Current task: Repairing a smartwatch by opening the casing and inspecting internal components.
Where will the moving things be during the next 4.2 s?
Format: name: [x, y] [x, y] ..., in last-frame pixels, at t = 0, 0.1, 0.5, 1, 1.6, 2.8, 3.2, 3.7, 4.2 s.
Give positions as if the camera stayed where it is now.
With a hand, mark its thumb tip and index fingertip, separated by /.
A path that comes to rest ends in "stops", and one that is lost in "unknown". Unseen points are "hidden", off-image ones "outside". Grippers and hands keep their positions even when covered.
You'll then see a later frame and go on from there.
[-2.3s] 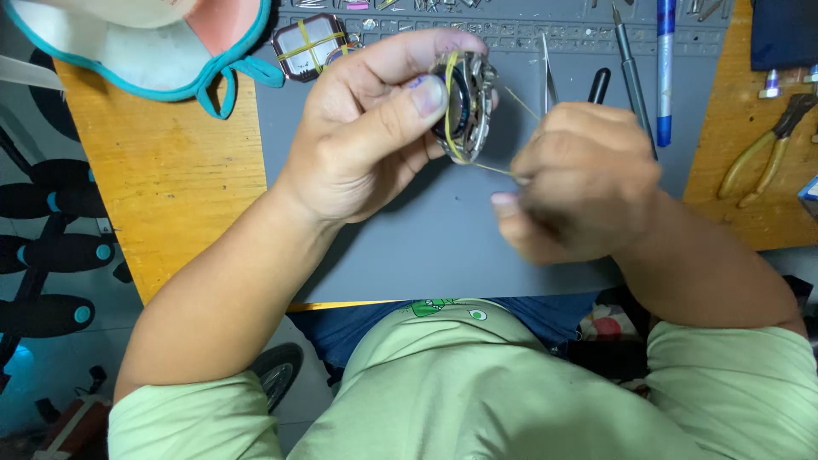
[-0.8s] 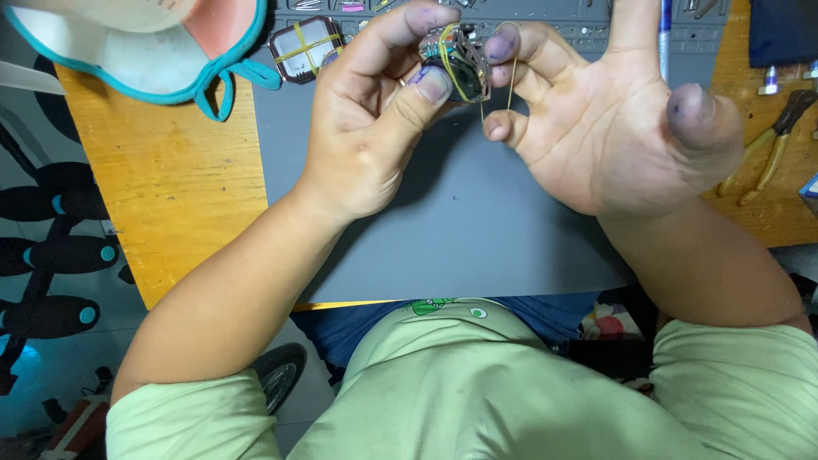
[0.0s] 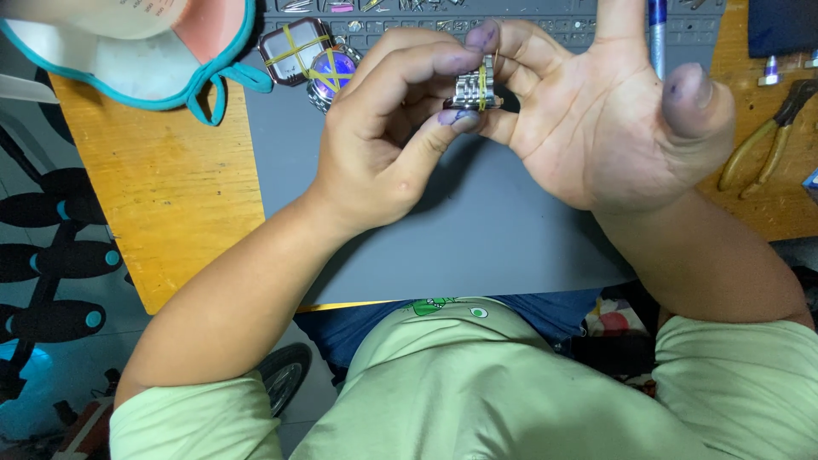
round dark-faced watch with metal bracelet: [470, 92] [471, 91] [481, 106] [489, 116] [490, 118] [484, 114] [474, 98] [463, 95] [470, 98]
yellow rubber band: [484, 79] [485, 79] [496, 86] [507, 93] [508, 96] [515, 94] [501, 88] [485, 83] [493, 89]
left hand: [467, 113]/[471, 59] [468, 113]/[471, 58] [475, 127]/[479, 87] [485, 139]/[490, 97] [478, 140]/[494, 101] [471, 135]/[488, 98] [470, 124]/[483, 93] [472, 111]/[481, 85] [475, 119]/[490, 94]
right hand: [688, 87]/outside [687, 89]/outside [537, 123]/outside [535, 118]/outside [517, 91]/[536, 22] [541, 102]/[569, 8] [520, 131]/[597, 8] [506, 144]/[570, 35] [519, 126]/outside

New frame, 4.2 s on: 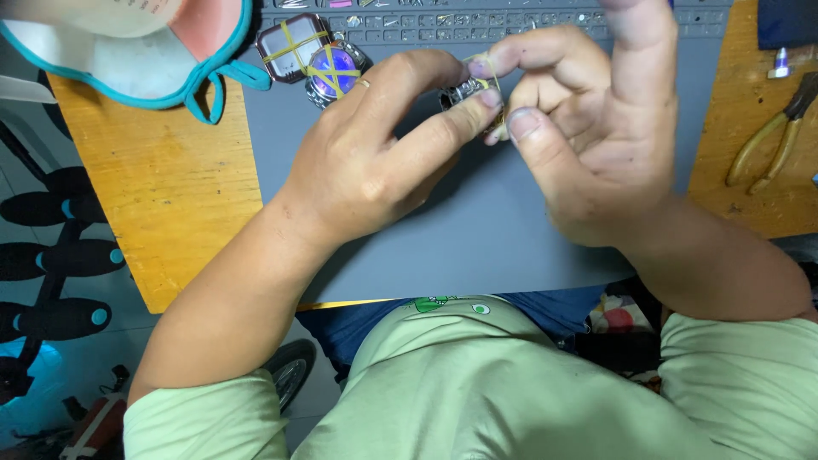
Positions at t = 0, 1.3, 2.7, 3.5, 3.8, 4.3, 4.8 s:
round dark-faced watch with metal bracelet: [468, 96] [468, 89] [468, 74] [465, 89] [465, 88] [465, 69] [460, 64]
yellow rubber band: [492, 86] [484, 69] [468, 72] [468, 89] [468, 88] [469, 66] [461, 61]
left hand: [473, 118]/[488, 91] [471, 113]/[489, 80] [471, 130]/[415, 9] [470, 122]/[426, 89] [466, 117]/[424, 88] [448, 113]/[410, 58] [461, 119]/[453, 17]
right hand: [519, 124]/outside [531, 116]/[546, 13] [490, 102]/[507, 48] [482, 93]/[503, 65] [479, 94]/[504, 67] [484, 108]/[528, 34] [509, 80]/[499, 48]

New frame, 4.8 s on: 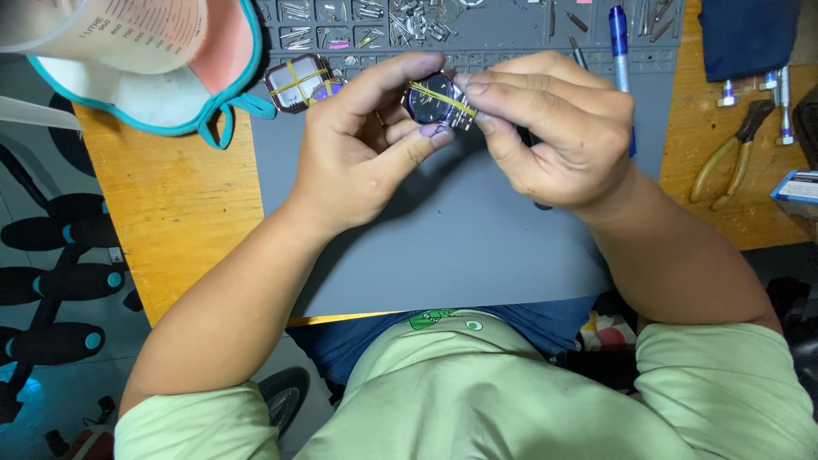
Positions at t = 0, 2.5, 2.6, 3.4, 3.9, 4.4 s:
round dark-faced watch with metal bracelet: [440, 101] [424, 99] [423, 101] [419, 88] [432, 129] [430, 137]
yellow rubber band: [441, 98] [422, 78] [422, 79] [415, 64] [426, 116] [426, 126]
yellow rubber band: hidden hidden hidden outside [479, 86] [463, 113]
left hand: [443, 146]/[433, 64] [415, 108]/[446, 68] [412, 108]/[445, 69] [410, 101]/[437, 57] [430, 153]/[444, 88] [428, 162]/[440, 92]
right hand: [481, 113]/[471, 89] outside outside outside [506, 91]/[505, 74] [484, 115]/[495, 83]

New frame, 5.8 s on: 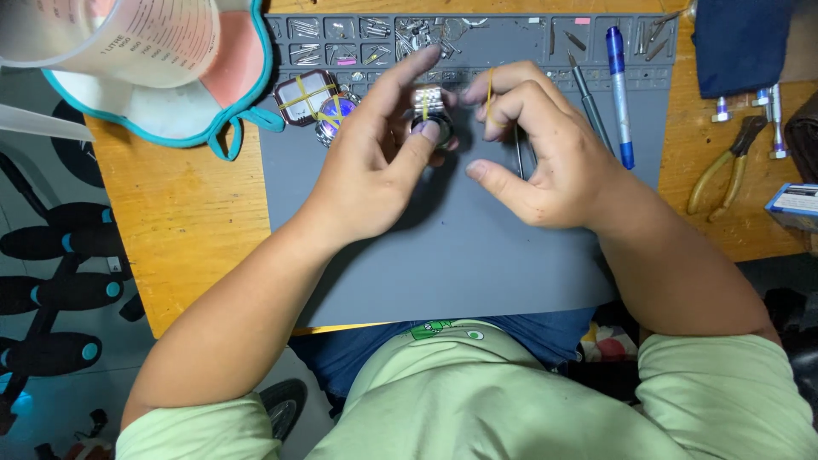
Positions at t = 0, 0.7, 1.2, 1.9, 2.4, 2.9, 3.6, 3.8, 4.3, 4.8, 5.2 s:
round dark-faced watch with metal bracelet: [429, 118] [455, 141] [454, 147] [446, 120] [449, 126] [422, 99] [406, 90] [405, 86] [419, 101] [407, 92] [436, 124]
yellow rubber band: [424, 107] [459, 141] [457, 147] [432, 105] [435, 115] [399, 82] [385, 64] [384, 60] [405, 76] [389, 64] [427, 133]
yellow rubber band: [488, 98] [471, 148] [469, 152] [451, 135] [453, 139] [426, 124] [422, 144] [423, 140] [433, 137] [427, 146] [443, 156]
left hand: [431, 137]/[441, 70] [449, 166]/[472, 103] [450, 168]/[470, 125] [440, 143]/[445, 78] [445, 150]/[451, 88] [405, 114]/[416, 63] [390, 97]/[397, 44] [390, 92]/[400, 45] [408, 105]/[419, 64] [388, 92]/[412, 60] [415, 117]/[444, 91]
right hand: [476, 168]/[489, 135] [476, 214]/[471, 178] [479, 218]/[474, 187] [458, 220]/[448, 180] [460, 219]/[453, 183] [453, 203]/[443, 180] [446, 191]/[439, 187] [445, 182]/[438, 173] [444, 165]/[445, 168] [452, 181]/[460, 189] [463, 165]/[470, 176]

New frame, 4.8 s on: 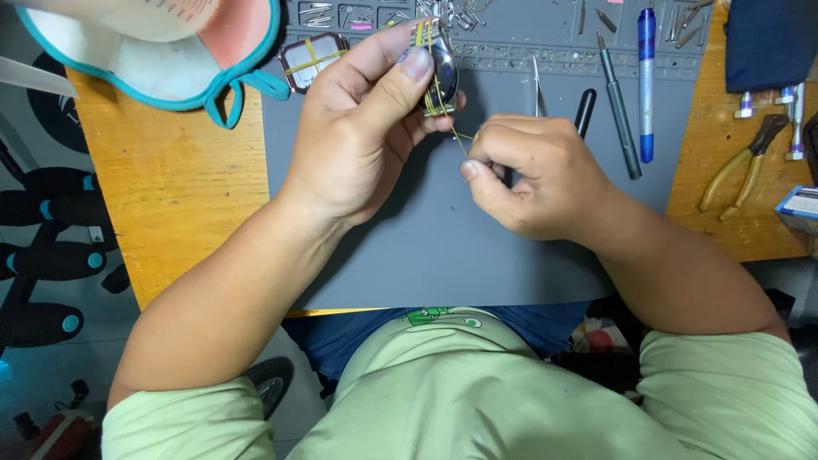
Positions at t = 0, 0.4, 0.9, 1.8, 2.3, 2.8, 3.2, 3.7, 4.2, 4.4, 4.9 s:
round dark-faced watch with metal bracelet: [436, 69] [466, 105] [482, 130] [493, 159] [460, 100] [443, 81] [441, 82] [458, 93] [474, 144] [475, 143] [486, 141]
yellow rubber band: [419, 36] [454, 115] [472, 128] [495, 141] [452, 76] [432, 89] [431, 90] [445, 96] [454, 134] [456, 134] [482, 125]
yellow rubber band: [452, 129] [468, 141] [490, 154] [510, 136] [466, 140] [450, 122] [448, 123] [462, 133] [511, 170] [510, 157] [506, 129]
left hand: [417, 68]/[443, 33] [444, 96]/[475, 70] [468, 124]/[500, 102] [489, 167]/[503, 148] [453, 98]/[463, 82] [423, 74]/[450, 53] [425, 75]/[448, 57] [430, 85]/[462, 61] [448, 132]/[495, 108] [450, 130]/[496, 108] [474, 149]/[495, 124]
right hand: [474, 168]/[483, 177] [485, 152]/[493, 164] [507, 137]/[519, 140] [532, 123]/[520, 137] [492, 182]/[468, 148] [478, 165]/[454, 141] [473, 157]/[452, 138] [484, 145]/[480, 132] [550, 157]/[576, 117] [560, 138]/[569, 68] [598, 148]/[589, 42]

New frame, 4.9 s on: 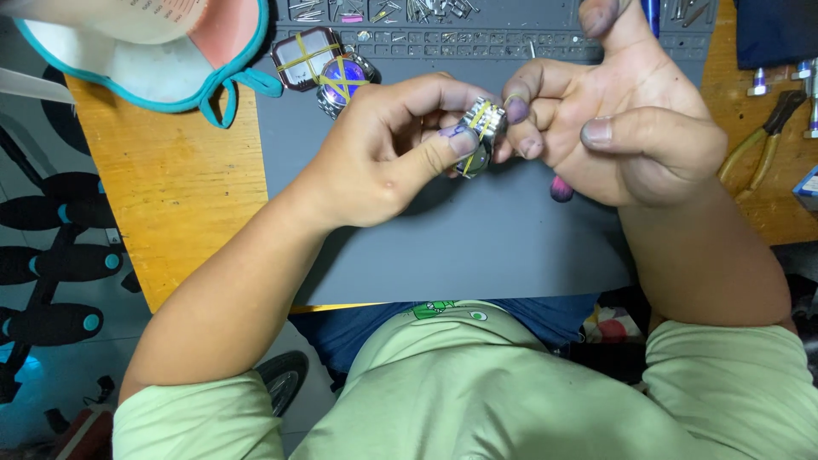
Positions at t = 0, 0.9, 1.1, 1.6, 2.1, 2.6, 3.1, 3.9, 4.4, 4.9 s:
round dark-faced watch with metal bracelet: [479, 135] [476, 135] [476, 138] [474, 133] [477, 130] [478, 134] [481, 126] [465, 107] [460, 96] [442, 79]
yellow rubber band: [476, 119] [485, 133] [486, 137] [484, 129] [486, 127] [490, 130] [484, 125] [472, 105] [470, 92] [436, 66]
yellow rubber band: [501, 123] [502, 119] [499, 127] [495, 123] [499, 119] [504, 122] [497, 118] [482, 110] [479, 100] [451, 83]
left hand: [468, 145]/[489, 118] [468, 156]/[486, 117] [468, 158]/[483, 122] [471, 151]/[479, 104] [471, 149]/[481, 112] [477, 152]/[484, 109] [473, 142]/[481, 102] [465, 121]/[471, 76] [456, 112]/[458, 66] [444, 99]/[434, 45]
right hand: [600, 140]/[589, 25] [530, 122]/[565, 67] [519, 135]/[554, 128] [508, 132]/[545, 149] [519, 122]/[553, 111] [531, 110]/[559, 97] [517, 119]/[562, 121] [500, 171]/[537, 133] [497, 199]/[491, 170] [489, 174]/[503, 127]

